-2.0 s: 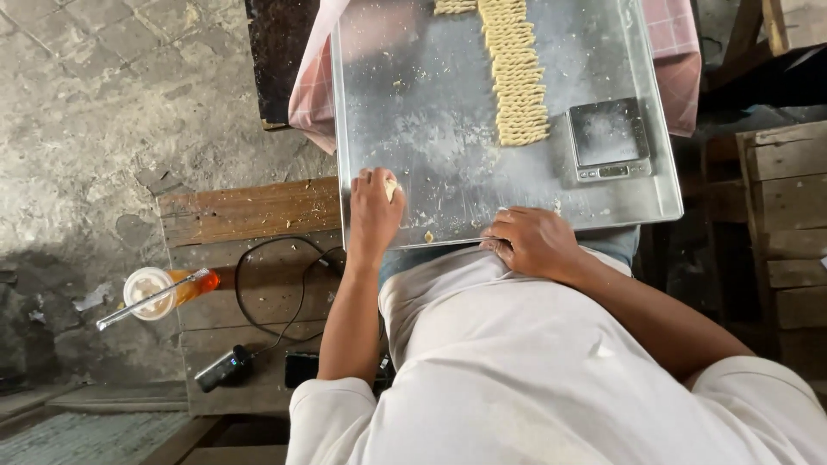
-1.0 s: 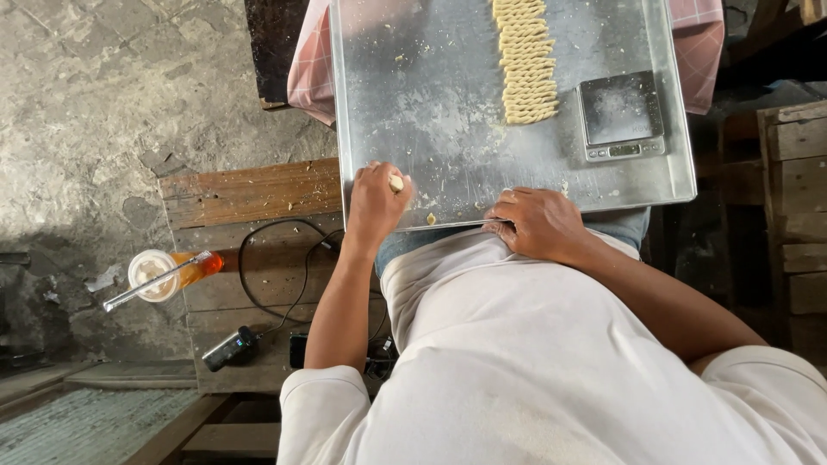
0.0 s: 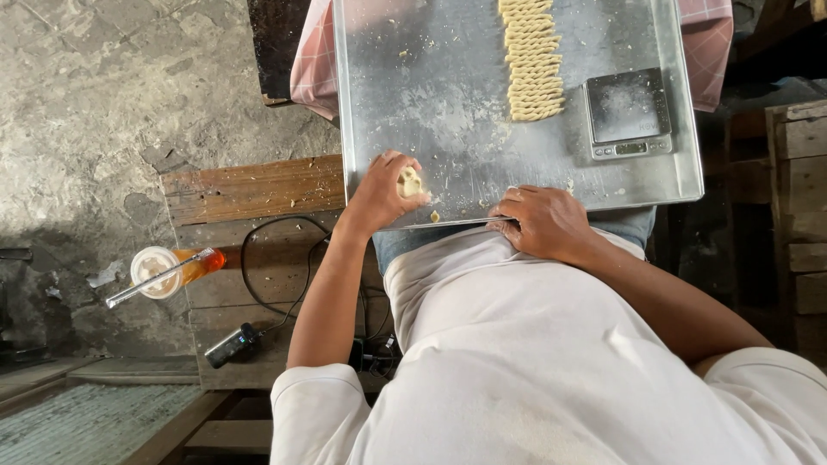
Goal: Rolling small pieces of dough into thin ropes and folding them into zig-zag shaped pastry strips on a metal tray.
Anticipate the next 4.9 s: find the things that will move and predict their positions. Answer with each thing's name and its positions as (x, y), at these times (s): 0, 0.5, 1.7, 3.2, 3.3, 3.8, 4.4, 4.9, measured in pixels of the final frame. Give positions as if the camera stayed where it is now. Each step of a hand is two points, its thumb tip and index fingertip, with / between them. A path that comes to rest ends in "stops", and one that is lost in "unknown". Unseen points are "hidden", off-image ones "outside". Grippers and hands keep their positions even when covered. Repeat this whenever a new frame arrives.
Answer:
large lump of pale dough: (408, 182) (399, 165) (403, 174) (400, 166) (393, 162) (409, 176) (403, 156) (406, 167)
left hand: (428, 201)/(416, 171) (410, 151)/(408, 148) (415, 170)/(411, 173) (397, 159)/(396, 148) (404, 153)/(386, 126) (414, 167)/(426, 172) (393, 150)/(408, 135) (414, 167)/(419, 154)

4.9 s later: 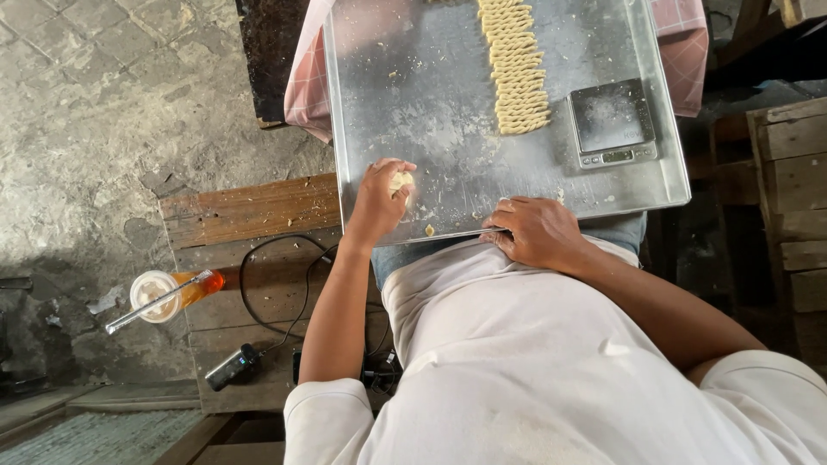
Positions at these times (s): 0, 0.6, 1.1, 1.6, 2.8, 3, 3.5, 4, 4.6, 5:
left hand: (408, 184)/(412, 171) (392, 161)/(394, 140) (410, 183)/(410, 164) (422, 180)/(406, 168) (414, 171)/(418, 166) (427, 173)/(419, 168) (411, 200)/(417, 163) (421, 181)/(402, 170) (399, 190)/(409, 197) (406, 190)/(416, 145)

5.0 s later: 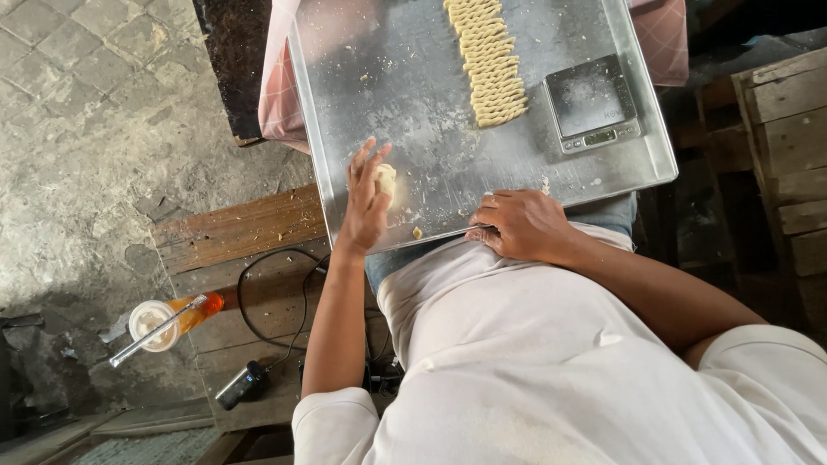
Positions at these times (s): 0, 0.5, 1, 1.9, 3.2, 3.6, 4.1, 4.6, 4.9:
small piece of dough: hidden hidden hidden (491, 177) (507, 171) (503, 160) (497, 181) stops
left hand: (384, 197)/(389, 150) (406, 183)/(400, 169) (405, 188)/(399, 173) (390, 167)/(395, 152) (405, 185)/(394, 174) (408, 182)/(391, 159) (346, 163)/(351, 152) (207, 251)/(198, 239) (202, 275)/(188, 258)
right hand: (470, 234)/(478, 227) (471, 234)/(480, 227) (403, 179)/(400, 168) (495, 178)/(494, 171) (505, 156)/(492, 172) (510, 150)/(484, 156) (488, 184)/(488, 184) (485, 181)/(486, 179) (486, 178)/(487, 177)

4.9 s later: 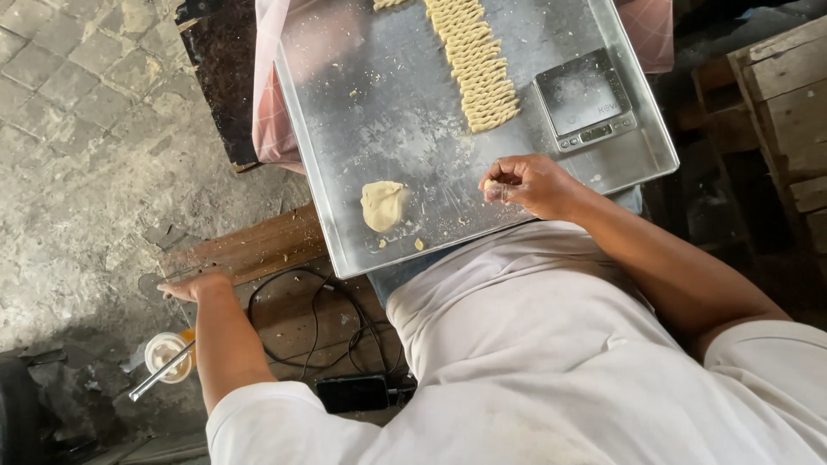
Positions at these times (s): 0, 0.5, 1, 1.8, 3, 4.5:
plastic cup of iced tea with straw: (176, 355) (176, 355) (178, 350) (189, 373) (208, 422) (217, 421)
left hand: (213, 307)/(199, 291) (212, 330)/(202, 315) (208, 329)/(205, 335) (229, 344)/(228, 336) (249, 352)/(243, 344) (342, 226)/(350, 213)

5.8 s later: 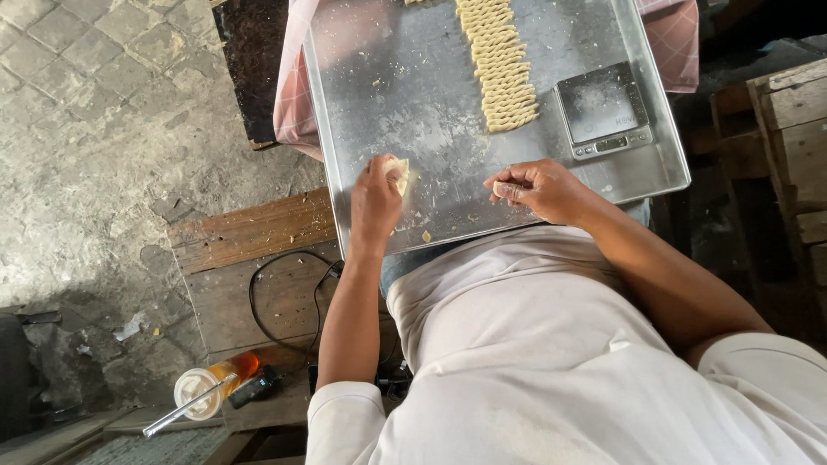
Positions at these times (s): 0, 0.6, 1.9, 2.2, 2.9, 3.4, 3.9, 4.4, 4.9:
small piece of dough: (500, 189) (500, 186) (506, 188) (498, 178) (592, 120) (597, 120) (498, 183) (490, 185) (503, 186)
left hand: (392, 168)/(393, 165) (411, 182)/(403, 160) (410, 189)/(400, 171) (406, 191)/(401, 175) (415, 186)/(383, 150) (397, 178)/(358, 146) (499, 198)/(492, 178) (486, 191)/(482, 184) (437, 179)/(438, 175)
right hand: (498, 188)/(490, 189) (494, 197)/(488, 183) (502, 180)/(498, 182) (496, 190)/(488, 169) (592, 119)/(596, 114) (589, 124)/(597, 111) (499, 177)/(495, 173) (487, 185)/(493, 180) (497, 182)/(495, 174)

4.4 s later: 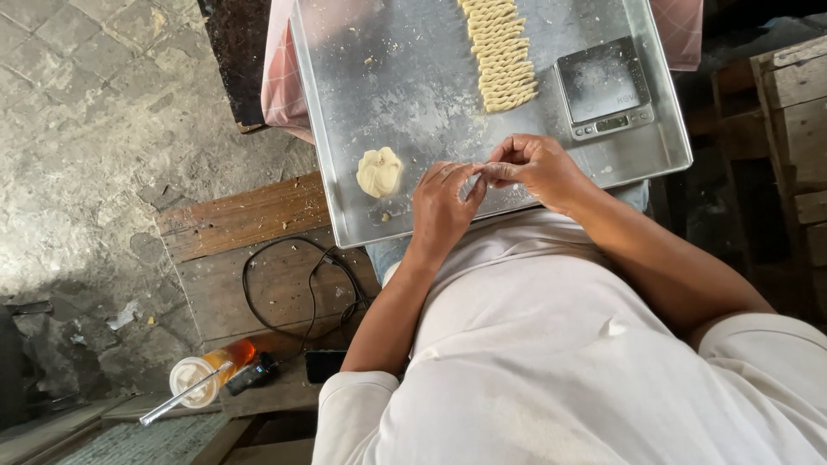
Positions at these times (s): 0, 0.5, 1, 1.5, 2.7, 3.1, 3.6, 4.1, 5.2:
small piece of dough: (487, 169) (500, 170) (489, 162) (594, 91) hidden hidden hidden hidden hidden
left hand: (482, 176)/(478, 168) (432, 164)/(433, 160) (380, 166)/(358, 146) (372, 174)/(384, 156) (379, 157)/(373, 143) (379, 157)/(377, 150) (381, 156)/(379, 150) (382, 156)/(381, 155) (377, 170)/(370, 155)
right hand: (484, 170)/(490, 164) (494, 166)/(491, 158) (496, 159)/(488, 155) (596, 101)/(592, 81) (414, 148)/(414, 96) (391, 134)/(392, 83) (386, 127)/(393, 76) (420, 182)/(421, 127) (400, 156)/(391, 105)

